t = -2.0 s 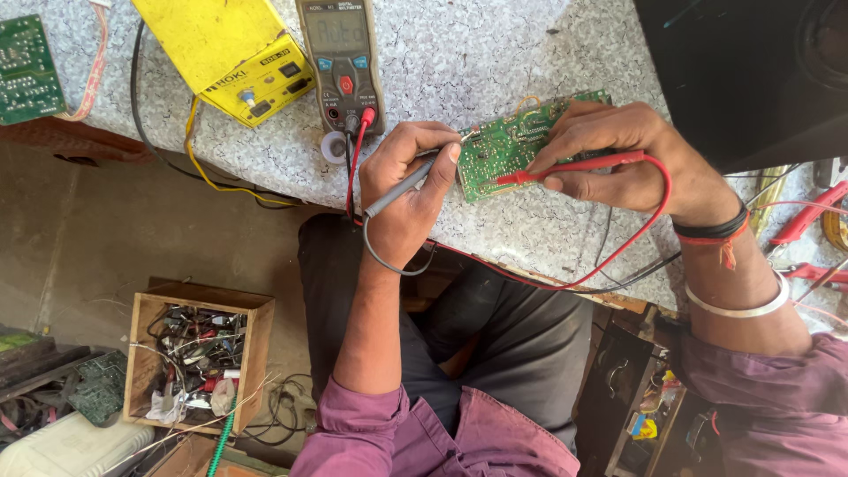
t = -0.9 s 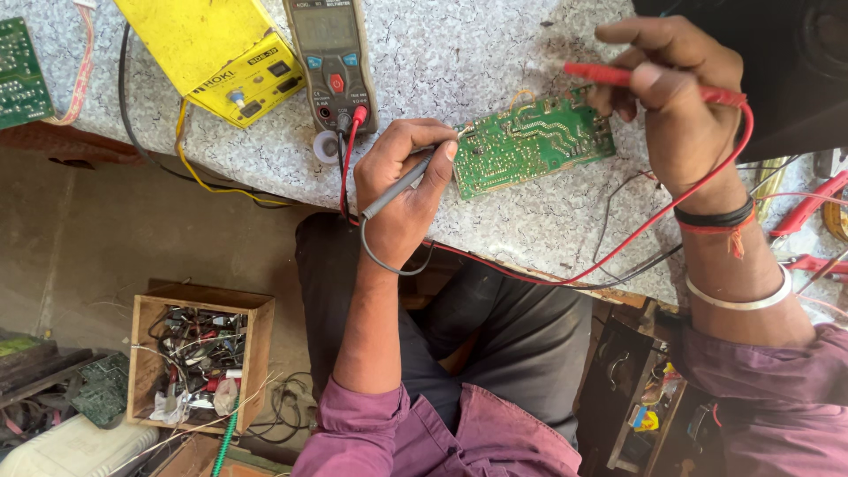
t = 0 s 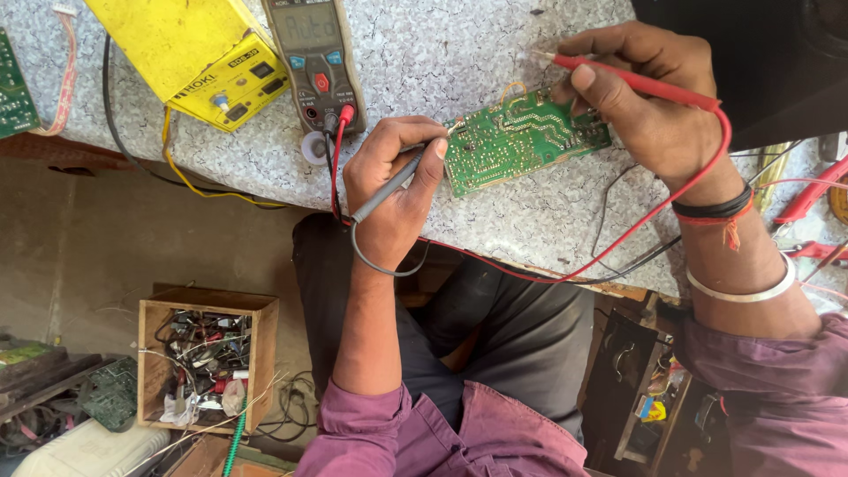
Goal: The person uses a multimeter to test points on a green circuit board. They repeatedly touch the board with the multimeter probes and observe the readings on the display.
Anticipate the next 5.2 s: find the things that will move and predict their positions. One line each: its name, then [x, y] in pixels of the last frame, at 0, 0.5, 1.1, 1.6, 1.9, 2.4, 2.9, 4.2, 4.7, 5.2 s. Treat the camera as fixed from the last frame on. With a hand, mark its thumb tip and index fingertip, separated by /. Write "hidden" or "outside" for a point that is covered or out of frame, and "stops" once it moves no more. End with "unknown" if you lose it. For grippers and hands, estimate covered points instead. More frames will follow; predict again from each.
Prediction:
red multimeter probe: [632, 80] [645, 109] [633, 121] [629, 122] [633, 119] [630, 120] [630, 121] [631, 119] [629, 118] [651, 107]
grey multimeter probe: [400, 178] [399, 177] [399, 177] [399, 178] [399, 178] [399, 176] [394, 174] [385, 173] stops
right hand: [583, 74]/[570, 54] [593, 125]/[565, 122] [579, 135]/[555, 136] [576, 136]/[552, 135] [580, 135]/[555, 133] [577, 138]/[554, 137] [578, 137]/[555, 136] [577, 135]/[553, 134] [577, 136]/[554, 135] [598, 112]/[571, 114]

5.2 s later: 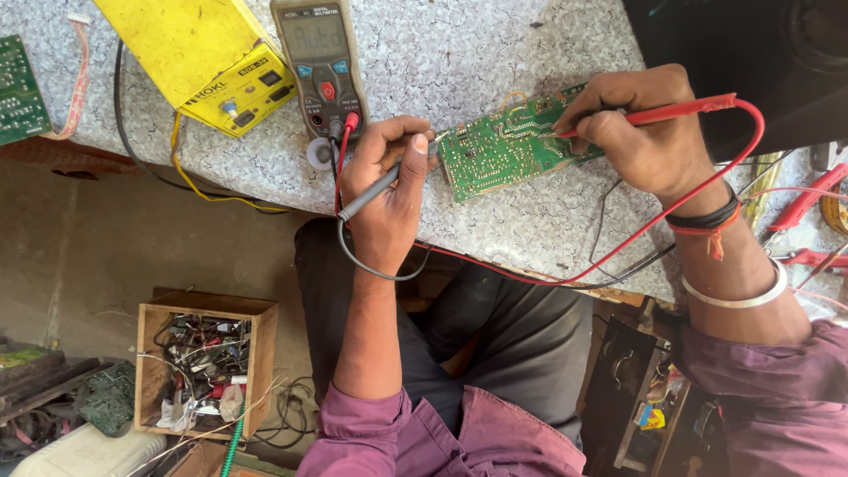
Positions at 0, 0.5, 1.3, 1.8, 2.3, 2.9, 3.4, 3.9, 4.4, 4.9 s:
red multimeter probe: [647, 117] [652, 112] [661, 108] [663, 105] [659, 107] [653, 109] [637, 117] [636, 125] [628, 128] [627, 126]
long green circuit board: [519, 144] [519, 144] [519, 144] [519, 144] [519, 144] [513, 137] [506, 128] stops
left hand: [422, 138]/[423, 128] [424, 141]/[422, 130] [423, 141]/[422, 132] [423, 140]/[422, 132] [423, 141]/[424, 133] [423, 137]/[421, 132] [436, 143]/[431, 131] stops
right hand: [595, 121]/[569, 123] [605, 112]/[577, 118] [614, 115]/[585, 125] [612, 123]/[590, 135] [609, 127]/[587, 137] [605, 117]/[584, 132] [590, 125]/[567, 132] [583, 133]/[563, 135] stops

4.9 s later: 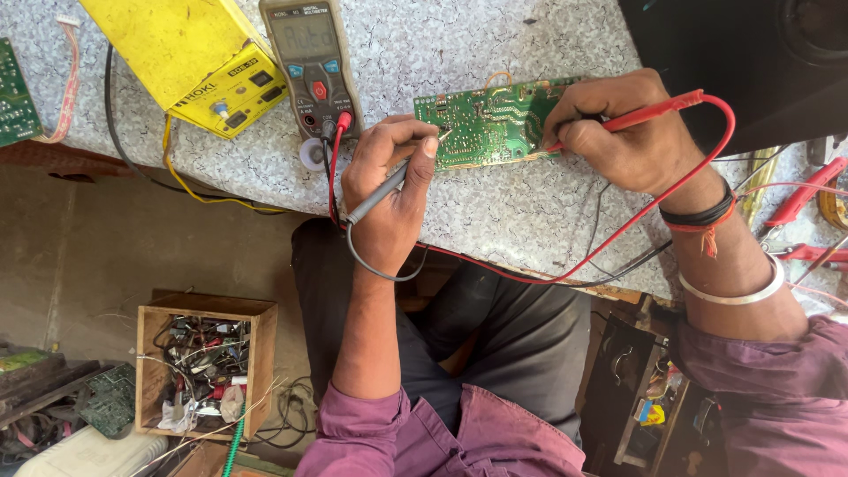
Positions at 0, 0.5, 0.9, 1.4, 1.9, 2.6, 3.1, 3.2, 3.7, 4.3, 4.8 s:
red multimeter probe: [623, 122] [619, 123] [619, 124] [621, 123] [621, 123] [639, 108] [614, 91] [610, 87] [600, 110] [596, 119] [596, 125]
right hand: [574, 131]/[555, 135] [568, 133]/[551, 138] [574, 137]/[552, 143] [577, 131]/[560, 140] [576, 138]/[555, 143] [585, 108]/[559, 114] [560, 78]/[558, 47] [557, 78]/[562, 47] [546, 112]/[547, 71] [538, 120]/[544, 81] [543, 123]/[543, 93]

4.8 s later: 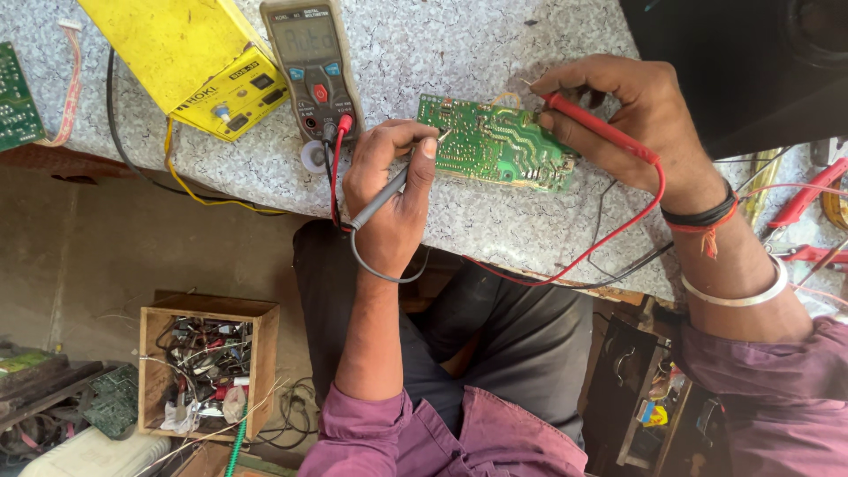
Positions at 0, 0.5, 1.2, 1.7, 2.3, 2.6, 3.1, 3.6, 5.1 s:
red multimeter probe: [598, 126] [611, 133] [636, 136] [637, 137] [628, 139] stops
grey multimeter probe: [396, 183] [397, 182] [385, 188] [436, 191] [469, 192] stops
left hand: [433, 143]/[427, 133] [432, 142]/[426, 132] [432, 178]/[405, 161] [474, 186]/[466, 166] [506, 190]/[494, 172] [505, 191]/[494, 177] stops
right hand: [544, 124]/[544, 94] [558, 133]/[542, 111] [587, 154]/[563, 161] stops

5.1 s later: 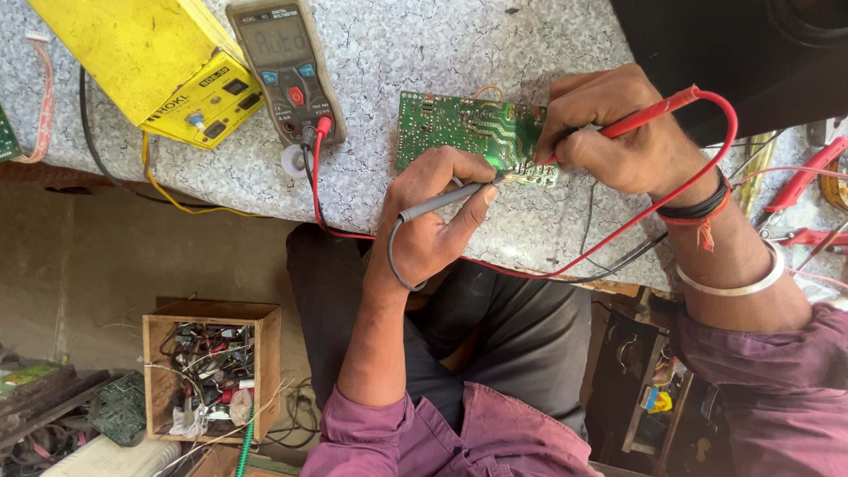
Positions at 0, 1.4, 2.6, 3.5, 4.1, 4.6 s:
red multimeter probe: [619, 127] [616, 125] [610, 127] [615, 121] [588, 122] [610, 120]
grey multimeter probe: [454, 195] [453, 193] [448, 194] [443, 195] [423, 192] [440, 187]
left hand: [496, 189]/[482, 179] [493, 189]/[478, 179] [489, 189]/[478, 175] [483, 187]/[474, 175] [464, 187]/[456, 175] [483, 185]/[474, 169]
right hand: [574, 148]/[550, 156] [570, 147]/[548, 151] [566, 148]/[545, 152] [563, 137]/[545, 142] [538, 144]/[530, 151] [561, 139]/[542, 145]

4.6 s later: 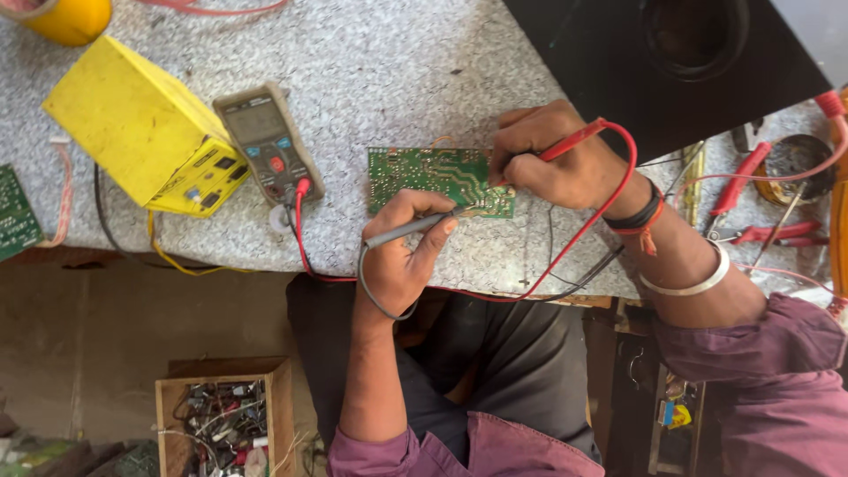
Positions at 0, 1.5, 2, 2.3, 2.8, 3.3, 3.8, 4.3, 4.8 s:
red multimeter probe: [556, 150] [515, 160] [518, 161] [493, 152] [486, 190] [482, 190] [480, 201] [518, 159] [495, 172]
grey multimeter probe: [416, 225] [389, 231] [386, 227] [371, 220] [358, 223] [378, 232] [376, 238] [370, 234] [372, 241]
left hand: [454, 219]/[444, 206] [430, 225]/[418, 214] [424, 221]/[417, 206] [405, 215]/[404, 192] [392, 217]/[393, 191] [414, 219]/[403, 188] [414, 222]/[403, 200] [404, 217]/[391, 201] [410, 224]/[398, 201]
right hand: [516, 171]/[503, 177] [479, 186]/[491, 187] [476, 181]/[467, 179] [455, 169]/[433, 125] [448, 208]/[436, 179] [444, 201]/[429, 171] [444, 205]/[431, 182] [471, 149]/[434, 129] [453, 203]/[439, 184]

